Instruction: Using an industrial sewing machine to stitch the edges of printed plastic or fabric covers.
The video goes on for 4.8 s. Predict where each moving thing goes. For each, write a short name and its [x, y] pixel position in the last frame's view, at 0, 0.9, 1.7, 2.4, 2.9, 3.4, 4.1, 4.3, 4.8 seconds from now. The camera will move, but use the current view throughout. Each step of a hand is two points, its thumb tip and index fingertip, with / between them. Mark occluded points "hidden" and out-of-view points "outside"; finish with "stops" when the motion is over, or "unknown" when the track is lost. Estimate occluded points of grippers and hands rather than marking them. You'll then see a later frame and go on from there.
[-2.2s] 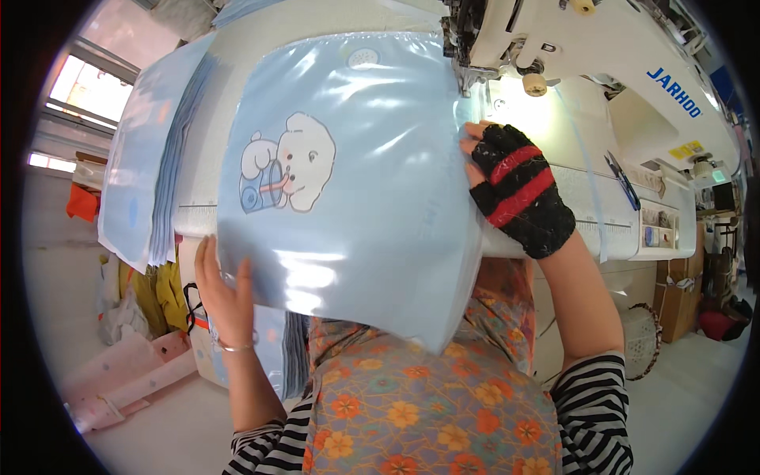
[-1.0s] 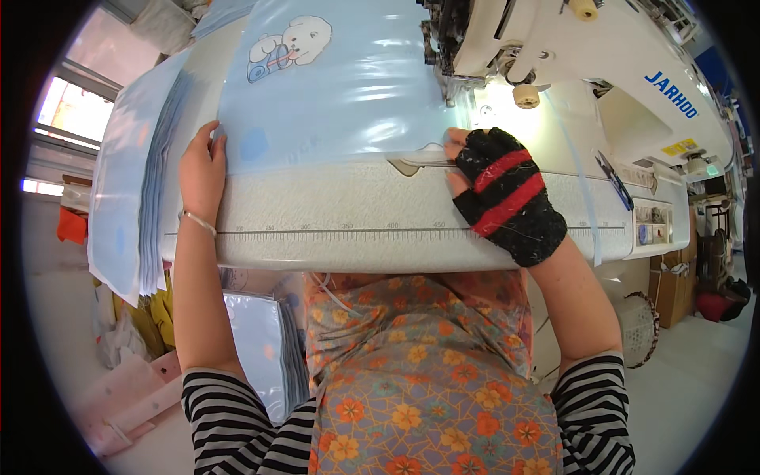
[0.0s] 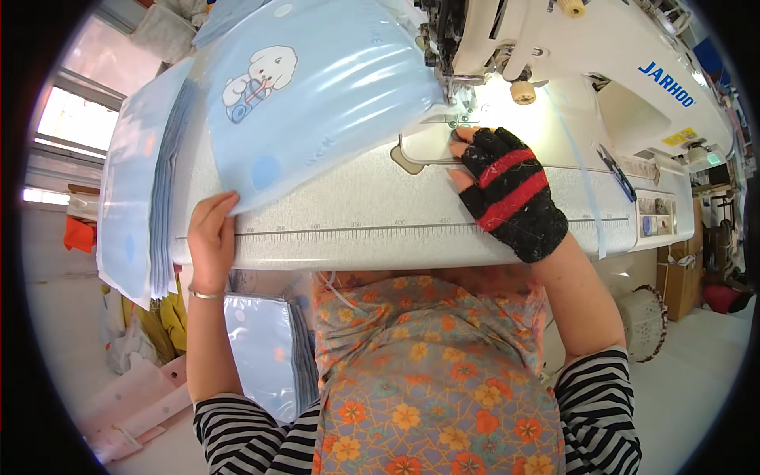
light blue puppy-print cover: [315, 85] [313, 241] [287, 117] [278, 53] [254, 137] [236, 364] [250, 366] stops
light blue Good Luck puppy cover: [140, 176] [140, 176] [140, 176] [140, 176] [140, 176] [140, 176] [131, 187] [140, 169] [155, 133]
left hand: [223, 219]/[233, 198] [442, 350]/[459, 334] [437, 193]/[447, 176] [408, 103]/[411, 74] [322, 189]/[328, 160] [280, 369]/[274, 355] [164, 238]/[137, 227] [167, 211]/[145, 194] [154, 206]/[158, 192]
right hand: [461, 175]/[459, 148] [480, 151]/[451, 132] [479, 157]/[454, 141] [482, 145]/[465, 136] [478, 144]/[465, 138] [504, 122]/[489, 110] [514, 153]/[504, 146] [514, 159]/[502, 151] [503, 168]/[493, 159]

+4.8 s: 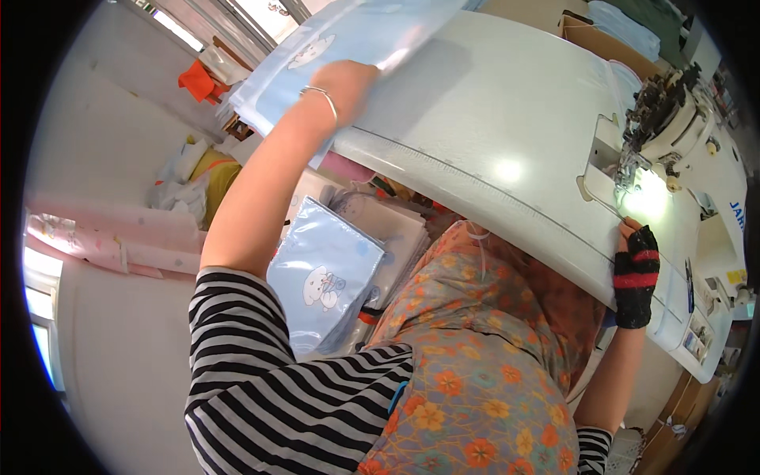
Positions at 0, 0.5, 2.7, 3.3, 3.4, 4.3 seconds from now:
light blue Good Luck puppy cover: [368, 42] [488, 189] [500, 180] [493, 183] [495, 182] [518, 200]
left hand: [359, 88]/[365, 82] [522, 187]/[520, 168] [569, 92]/[561, 89] [560, 105]/[554, 102] [566, 101]/[560, 98] [599, 198]/[607, 178]
right hand: [624, 237]/[621, 227] [568, 269]/[572, 235] [566, 233]/[564, 208] [558, 228]/[556, 217] [555, 231]/[555, 215] [556, 302]/[563, 285]

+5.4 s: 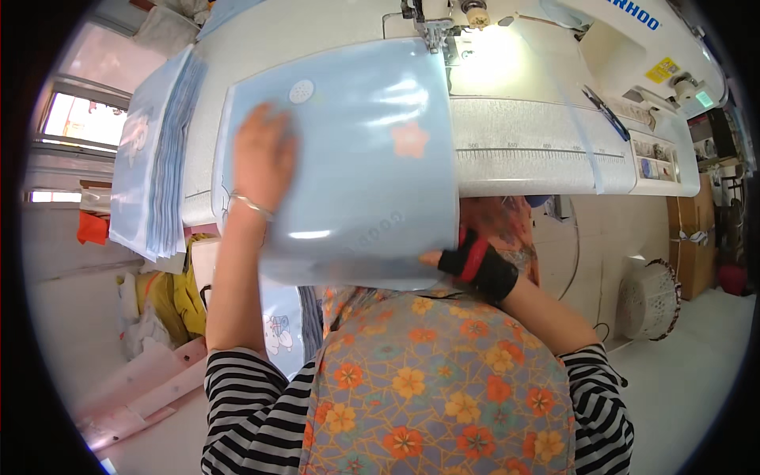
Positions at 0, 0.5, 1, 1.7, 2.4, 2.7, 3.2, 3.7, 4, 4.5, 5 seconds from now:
light blue Good Luck puppy cover: [344, 160] [338, 156] [337, 114] [329, 126] [324, 88] [321, 62] [305, 70] [298, 118] [307, 134] [321, 123] [311, 75]
left hand: [289, 140]/[286, 114] [445, 137]/[438, 107] [412, 162]/[420, 124] [382, 231]/[394, 197] [273, 181]/[286, 154] [265, 143]/[284, 116] [281, 146]/[288, 120] [363, 222]/[363, 201] [420, 226]/[422, 210] [297, 226]/[294, 182] [246, 168]/[262, 136]
right hand: [423, 256]/[416, 229] [427, 250]/[427, 235] [420, 210]/[414, 194] [459, 177]/[448, 157] [450, 159]/[441, 131] [437, 137]/[433, 102] [426, 120]/[423, 75] [441, 113]/[426, 83] [451, 186]/[430, 165] [472, 169]/[446, 157] [462, 148]/[434, 115]

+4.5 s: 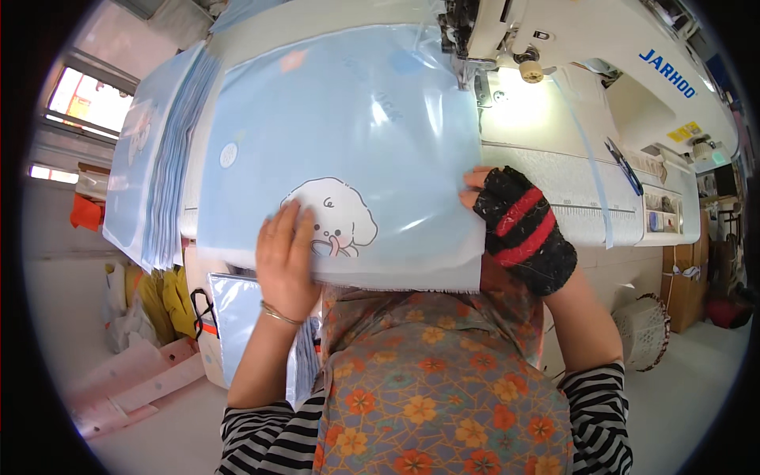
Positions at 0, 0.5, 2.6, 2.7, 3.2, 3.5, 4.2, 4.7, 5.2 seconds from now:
light blue Good Luck puppy cover: [342, 148] [335, 93] [348, 120] [348, 114] [352, 60] [353, 51] [329, 72] [325, 195] [331, 179]
left hand: [306, 252]/[307, 209] [254, 183]/[274, 152] [242, 215]/[225, 186] [243, 208]/[228, 179] [249, 125]/[243, 105] [252, 109]/[247, 94] [243, 180]/[246, 165] [417, 337]/[427, 324] [447, 297]/[463, 281]
right hand: [492, 214]/[469, 201] [483, 189]/[461, 155] [477, 169]/[475, 145] [477, 170]/[476, 146] [475, 167]/[468, 129] [468, 163]/[468, 122] [471, 158]/[466, 136] [497, 128]/[486, 97] [497, 137]/[469, 112]

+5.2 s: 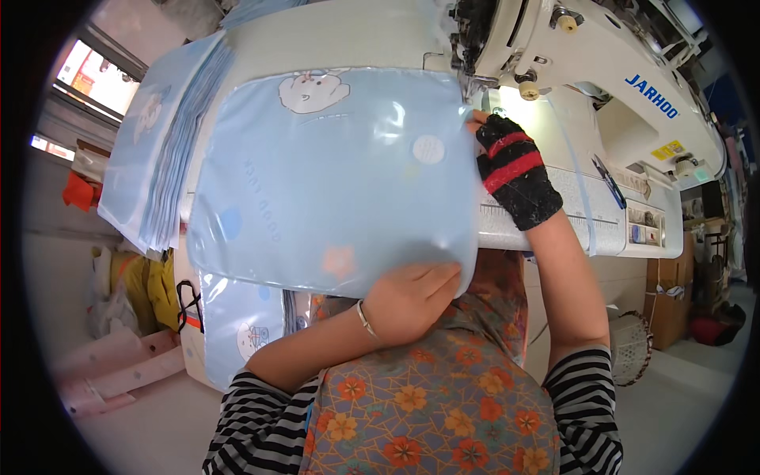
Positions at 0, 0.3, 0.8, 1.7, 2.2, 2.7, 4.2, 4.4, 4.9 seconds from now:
light blue Good Luck puppy cover: [338, 176] [344, 132] [352, 63] [314, 49] [229, 322] [226, 335] [224, 276] stops
light blue puppy-print cover: [150, 131] [150, 131] [150, 131] [150, 131] [150, 131] [150, 131] [188, 141] [291, 171] [332, 184]
left hand: [440, 292]/[456, 277] [453, 235]/[467, 218] [441, 146]/[455, 137] [349, 111]/[358, 83] [287, 347]/[282, 324] [281, 328]/[267, 314] [236, 166]/[230, 163] [363, 251]/[359, 244] [414, 83]/[410, 75]
right hand: [493, 149]/[469, 125] [491, 154]/[468, 132] [487, 154]/[468, 134] [487, 143]/[476, 135] [513, 129]/[500, 118] [523, 146]/[512, 130] [494, 164]/[485, 146] [443, 200]/[432, 172] [430, 240]/[419, 206]

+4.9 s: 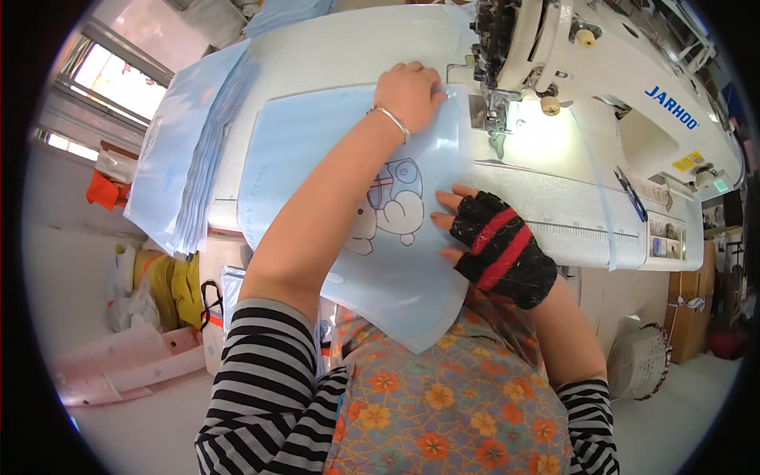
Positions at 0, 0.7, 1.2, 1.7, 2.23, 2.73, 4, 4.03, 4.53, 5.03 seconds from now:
light blue puppy-print cover: [356, 196] [361, 190] [362, 193] [365, 190] [374, 209] [384, 204] [387, 203] [386, 199] [392, 175] [390, 183]
left hand: [437, 95]/[433, 86] [436, 85]/[435, 83] [432, 73]/[428, 72] [443, 81]/[440, 78] [467, 153]/[463, 131] [481, 144]/[484, 120] [483, 209]/[483, 177] [484, 206]/[484, 174] [455, 280]/[472, 234] [429, 276]/[450, 249]
right hand: [452, 253]/[441, 220] [451, 243]/[452, 206] [449, 200]/[450, 169] [447, 197]/[456, 151] [475, 215]/[477, 199] [515, 146]/[502, 124] [447, 295]/[444, 267] [447, 292]/[444, 266] [455, 282]/[452, 256] [510, 247]/[499, 224]

